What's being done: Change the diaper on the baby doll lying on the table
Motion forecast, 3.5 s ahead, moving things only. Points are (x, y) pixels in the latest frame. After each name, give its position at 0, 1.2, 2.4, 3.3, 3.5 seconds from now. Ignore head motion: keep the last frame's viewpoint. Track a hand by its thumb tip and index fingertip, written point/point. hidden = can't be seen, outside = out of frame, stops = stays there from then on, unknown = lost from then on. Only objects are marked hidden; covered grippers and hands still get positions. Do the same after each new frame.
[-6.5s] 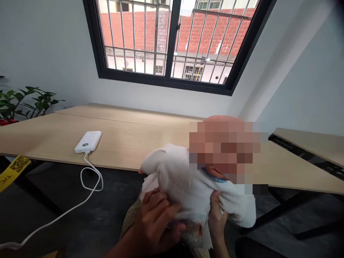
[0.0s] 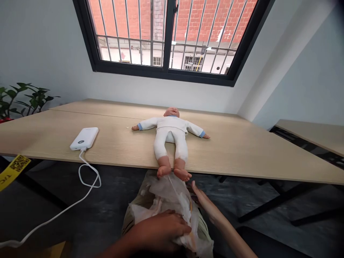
white patterned diaper: (169, 211) (173, 217) (172, 217) (175, 223) (173, 219)
left hand: (186, 254)/(196, 252) (181, 223)/(185, 216) unknown
right hand: (191, 182)/(183, 184) (184, 198)/(183, 188) (180, 203)/(177, 191) (185, 200)/(182, 193) (196, 196)/(197, 202)

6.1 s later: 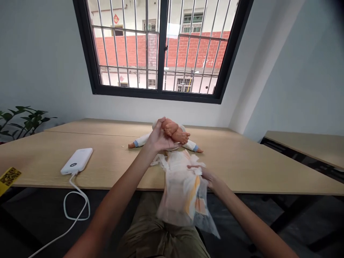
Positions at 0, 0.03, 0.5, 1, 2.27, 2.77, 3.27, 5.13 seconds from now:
white patterned diaper: (183, 188) (180, 186) (169, 170) (163, 161) hidden (163, 166) (163, 166) (165, 144)
left hand: (166, 118)/(176, 126) (167, 115)/(177, 123) (163, 127)/(175, 135) (156, 162)/(165, 172) (159, 140)/(169, 148) (161, 170)/(170, 173) unknown

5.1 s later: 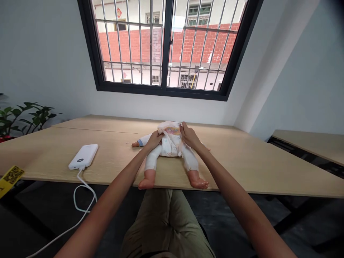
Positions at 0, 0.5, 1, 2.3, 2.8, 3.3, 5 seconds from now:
white patterned diaper: (171, 141) (171, 148) (172, 149) stops
left hand: (166, 135)/(164, 136) (165, 137)/(161, 141) (183, 155)/(184, 145) (183, 161)/(185, 150) (184, 163)/(187, 151) (185, 163)/(190, 144) (183, 162)/(189, 154)

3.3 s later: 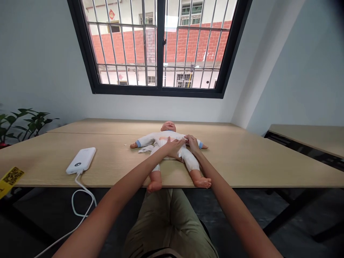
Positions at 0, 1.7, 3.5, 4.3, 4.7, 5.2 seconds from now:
white patterned diaper: (171, 150) (171, 150) (167, 147) stops
left hand: (184, 162)/(187, 143) (182, 161)/(187, 152) (142, 151)/(142, 147) unknown

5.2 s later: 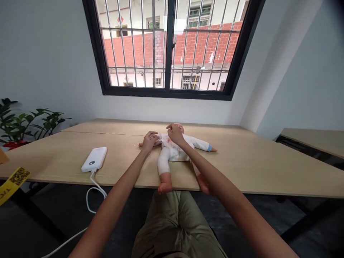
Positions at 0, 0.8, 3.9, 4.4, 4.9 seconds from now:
baby doll in white outfit: (176, 143) (176, 143) (178, 143) (178, 142) (187, 153)
white patterned diaper: (174, 150) (179, 152) (178, 151) (178, 150) (185, 171)
left hand: (159, 137)/(157, 134) (176, 143)/(176, 143) (175, 140)/(174, 140) (175, 138)/(176, 137) (176, 158)/(172, 143)
right hand: (169, 131)/(166, 131) (182, 137)/(183, 132) unknown

